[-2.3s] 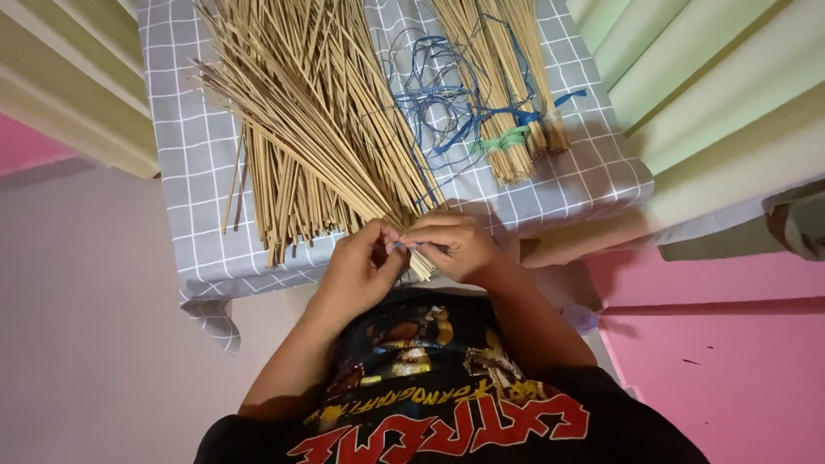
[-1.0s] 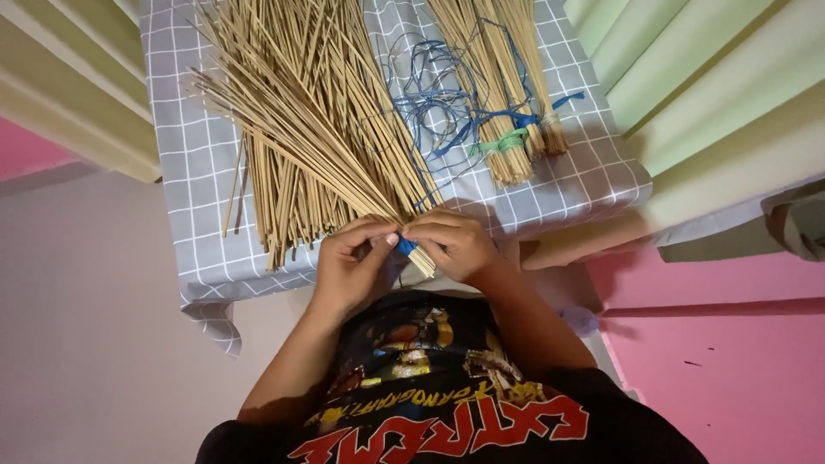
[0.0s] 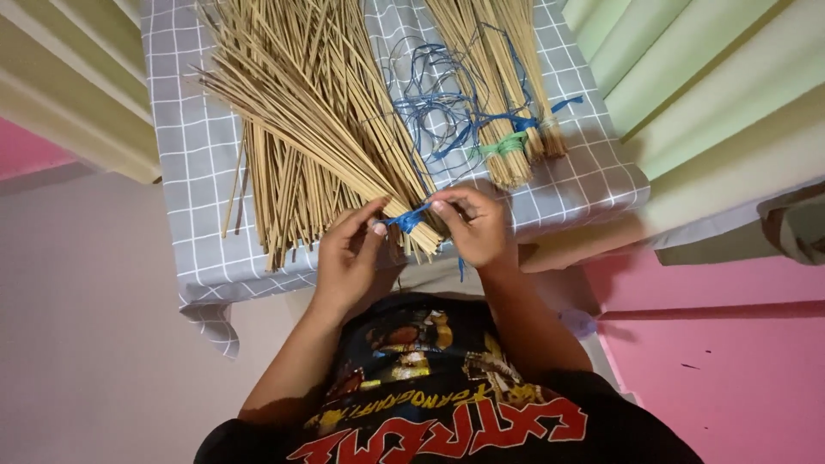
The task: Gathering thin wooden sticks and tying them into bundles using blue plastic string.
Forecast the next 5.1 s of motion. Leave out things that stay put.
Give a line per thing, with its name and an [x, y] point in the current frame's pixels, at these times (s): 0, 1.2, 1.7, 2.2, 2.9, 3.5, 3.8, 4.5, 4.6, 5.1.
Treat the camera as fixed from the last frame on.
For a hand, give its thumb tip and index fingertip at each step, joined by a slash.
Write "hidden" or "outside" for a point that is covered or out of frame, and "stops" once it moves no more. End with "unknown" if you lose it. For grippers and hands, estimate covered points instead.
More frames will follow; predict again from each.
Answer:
tied bundle of wooden sticks: [322, 147] [341, 148] [540, 58] [551, 66] stops
blue plastic string: [407, 220] [434, 231] [586, 169] [571, 131] stops
loose bunch of wooden sticks: hidden hidden hidden hidden hidden [298, 107] [263, 105] [249, 119] [248, 119] [238, 109]
left hand: [384, 229]/[385, 204] [379, 238]/[378, 231] [317, 241]/[315, 235] [311, 241]/[308, 235] [246, 215]/[243, 215] [300, 189]/[277, 192] [266, 189]/[262, 190] [256, 190]/[255, 185] [254, 189]/[252, 184] [247, 190]/[245, 180]
right hand: [433, 204]/[431, 195] [446, 243]/[433, 208] [596, 179]/[592, 151] [573, 148]/[574, 123] [576, 132]/[570, 112] [582, 117]/[588, 103] stops

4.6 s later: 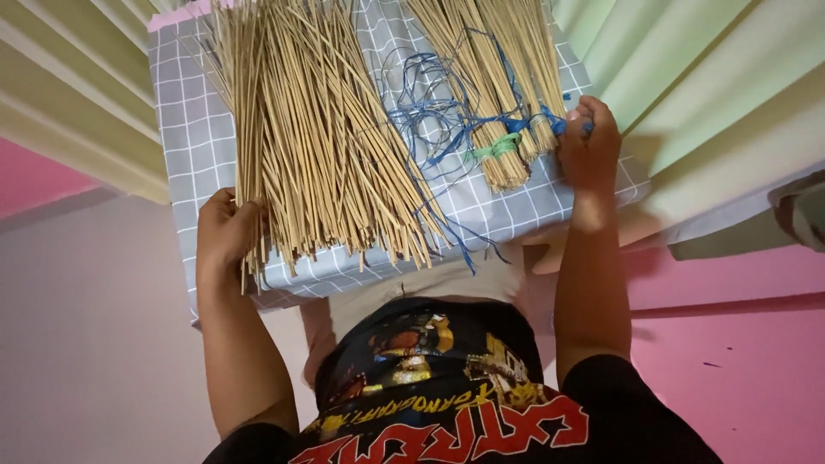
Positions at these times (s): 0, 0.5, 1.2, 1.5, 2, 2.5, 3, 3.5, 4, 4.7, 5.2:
loose bunch of wooden sticks: [247, 135] [238, 127] [244, 128] [236, 128] [242, 135] [223, 123] [192, 124] [204, 126] [369, 101] [362, 104] [375, 102]
left hand: [256, 203]/[255, 198] [250, 204]/[248, 195] [247, 202]/[256, 204] [239, 200]/[247, 203] [280, 209]/[256, 202] [244, 201]/[239, 192] [234, 199]/[223, 188] [246, 207]/[238, 200] [362, 183]/[362, 174] [368, 179]/[363, 170] [373, 184]/[367, 168]
right hand: [574, 115]/[582, 99] [574, 112]/[582, 99] [573, 113]/[582, 99] [572, 115]/[583, 100] [573, 115]/[581, 100] [572, 114]/[582, 101] [573, 115]/[583, 101] [587, 160]/[587, 146] [365, 213]/[369, 168] [373, 196]/[371, 165] [381, 176]/[377, 166]

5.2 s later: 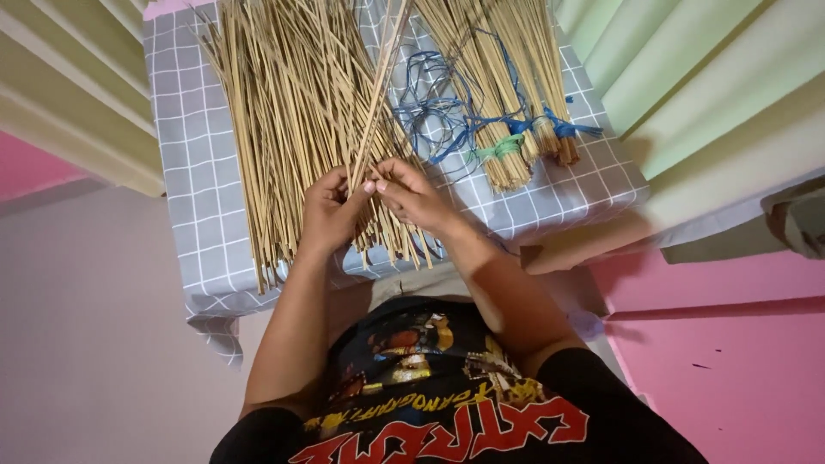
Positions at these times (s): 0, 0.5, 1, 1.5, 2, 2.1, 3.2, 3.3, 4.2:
loose bunch of wooden sticks: [376, 103] [389, 109] [381, 104] [381, 105] [361, 102] [358, 102] [395, 105] [398, 105] [414, 116]
left hand: [373, 185]/[367, 169] [378, 192]/[372, 175] [370, 189]/[366, 172] [375, 190]/[372, 175] [360, 179]/[362, 177] [349, 174]/[359, 182] [368, 186]/[369, 194] [367, 186]/[370, 194] [376, 195]/[378, 197]
right hand: [380, 178]/[376, 168] [392, 163]/[378, 166] [368, 205]/[364, 178] [373, 194]/[368, 179] [395, 173]/[391, 182] [394, 174]/[387, 179] [402, 164]/[394, 168] [402, 166]/[396, 170] [407, 161]/[399, 170]

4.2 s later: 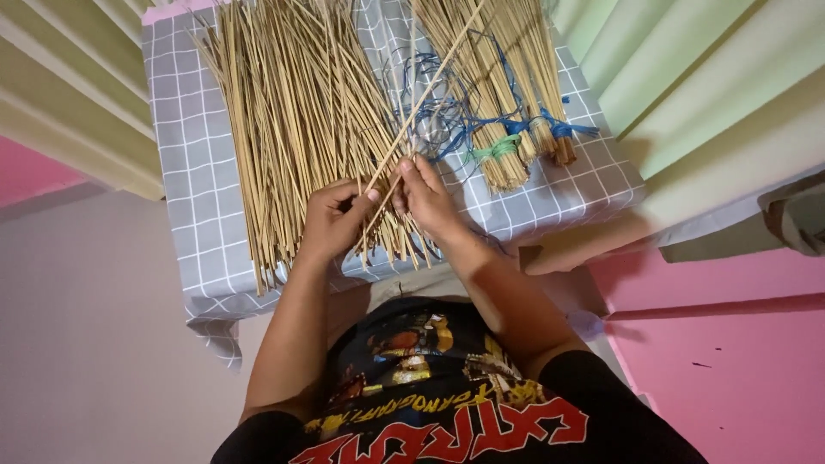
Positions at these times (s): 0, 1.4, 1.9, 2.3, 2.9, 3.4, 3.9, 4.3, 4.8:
loose bunch of wooden sticks: [412, 116] [410, 114] [490, 87] [509, 77] [425, 93] [420, 92] [425, 91] [445, 87] [339, 84]
handful of thin wooden sticks: hidden hidden hidden hidden [244, 148] [236, 141] [204, 130] [208, 127] [276, 115]
left hand: [375, 195]/[376, 197] [387, 207]/[384, 218] [382, 202]/[384, 211] [364, 210]/[368, 201] [261, 194]/[246, 199] [240, 189]/[239, 190] [221, 187]/[220, 191] [222, 185]/[233, 184] [285, 177]/[288, 179]
right hand: [406, 162]/[397, 171] [402, 151]/[389, 142] [470, 97]/[448, 122] [471, 114]/[465, 136] [436, 148]/[430, 167] [432, 156]/[429, 163] [435, 152]/[434, 159] [443, 150]/[436, 153] [339, 146]/[328, 139]

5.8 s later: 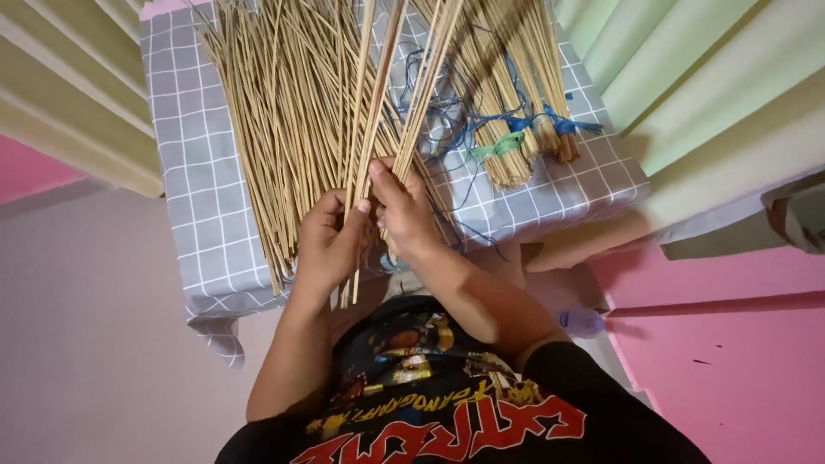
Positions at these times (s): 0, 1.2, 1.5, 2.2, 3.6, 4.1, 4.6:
loose bunch of wooden sticks: [420, 103] [443, 106] [433, 104] [455, 104] [447, 108] [446, 98] [542, 9]
left hand: [364, 203]/[371, 209] [368, 211]/[372, 217] [371, 210]/[373, 216] [368, 209]/[370, 219] [358, 207]/[368, 230] [390, 240]/[385, 233] [262, 190]/[257, 199]
right hand: [380, 166]/[377, 169] [379, 172]/[379, 179] [385, 169]/[380, 180] [413, 154]/[402, 170] [410, 156]/[393, 179] [395, 144]/[380, 174] [504, 46]/[489, 87]

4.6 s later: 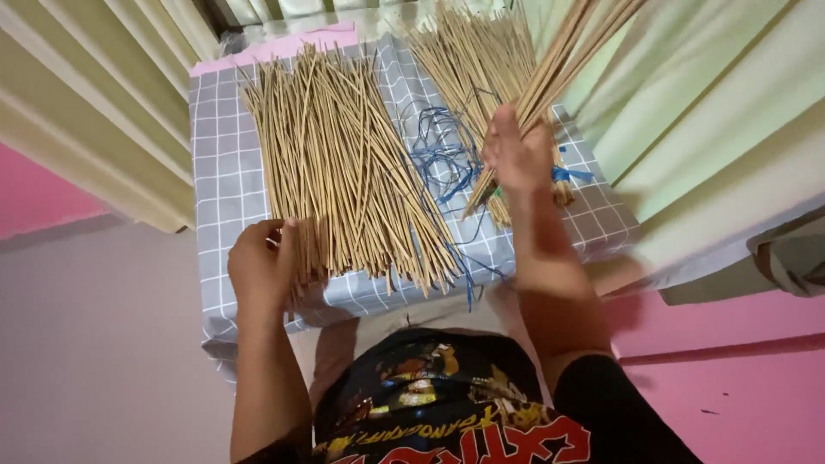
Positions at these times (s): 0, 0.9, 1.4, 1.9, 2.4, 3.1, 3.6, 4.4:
loose bunch of wooden sticks: [544, 80] [483, 137] [506, 138] [498, 136] [495, 133] [466, 148] [465, 152] [465, 160]
handful of thin wooden sticks: hidden [285, 179] [289, 183] [278, 173] [236, 153] [394, 161] [389, 162] [389, 169]
left hand: [292, 222]/[285, 230] [296, 228]/[285, 232] [298, 233]/[287, 238] [283, 235]/[279, 232] [252, 218]/[259, 214] [386, 250]/[393, 247] [387, 240]/[395, 253] [397, 249]/[391, 260]
right hand: [511, 108]/[498, 140] [447, 180]/[450, 205] [468, 171]/[462, 206] [464, 173]/[461, 205] [460, 176]/[460, 188] [407, 214]/[400, 206] [400, 222]/[400, 234] [403, 215]/[401, 214]

